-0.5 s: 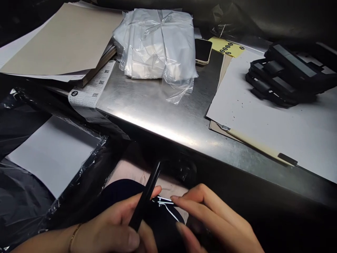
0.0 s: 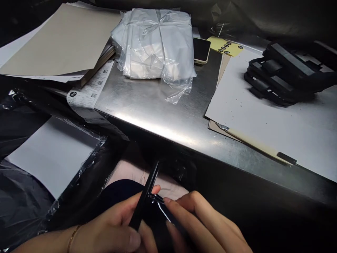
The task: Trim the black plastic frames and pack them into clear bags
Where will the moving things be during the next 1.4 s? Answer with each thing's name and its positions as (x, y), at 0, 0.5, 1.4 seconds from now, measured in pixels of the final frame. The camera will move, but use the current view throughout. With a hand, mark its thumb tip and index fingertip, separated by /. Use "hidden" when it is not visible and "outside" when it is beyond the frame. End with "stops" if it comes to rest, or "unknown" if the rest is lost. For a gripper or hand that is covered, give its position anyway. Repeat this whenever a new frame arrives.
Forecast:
black plastic frame: (150, 204) (152, 202) (163, 175)
metal nail clipper: hidden (160, 228) (247, 122)
left hand: (142, 234)/(163, 196) (139, 234)/(162, 194) (145, 168)/(169, 174)

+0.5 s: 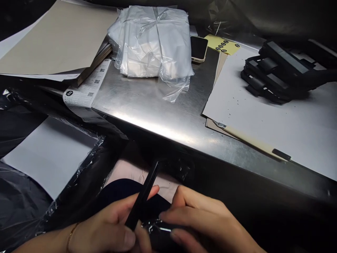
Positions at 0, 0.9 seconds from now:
black plastic frame: (150, 200) (161, 173)
metal nail clipper: (158, 226) (244, 119)
left hand: (137, 233)/(160, 192) (144, 167)/(167, 172)
right hand: (179, 222)/(161, 217) (187, 177)/(180, 177)

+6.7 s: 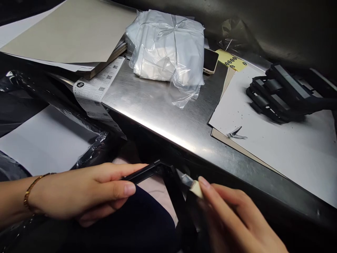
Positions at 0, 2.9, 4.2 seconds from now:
black plastic frame: (166, 193) (123, 156) (133, 158)
cream utility knife: (203, 195) (247, 142) (247, 142)
left hand: (139, 183)/(147, 162) (99, 157)/(102, 150) (127, 140)/(127, 150)
right hand: (206, 194)/(197, 175) (155, 149)/(154, 138) outside/(334, 65)

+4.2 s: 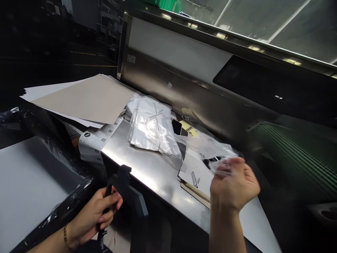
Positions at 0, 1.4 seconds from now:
black plastic frame: (124, 207) (118, 251)
clear plastic bag: (208, 151) (155, 239)
left hand: (122, 189)/(118, 198) (114, 227)/(107, 229)
right hand: (227, 158)/(218, 160) (168, 241)/(164, 252)

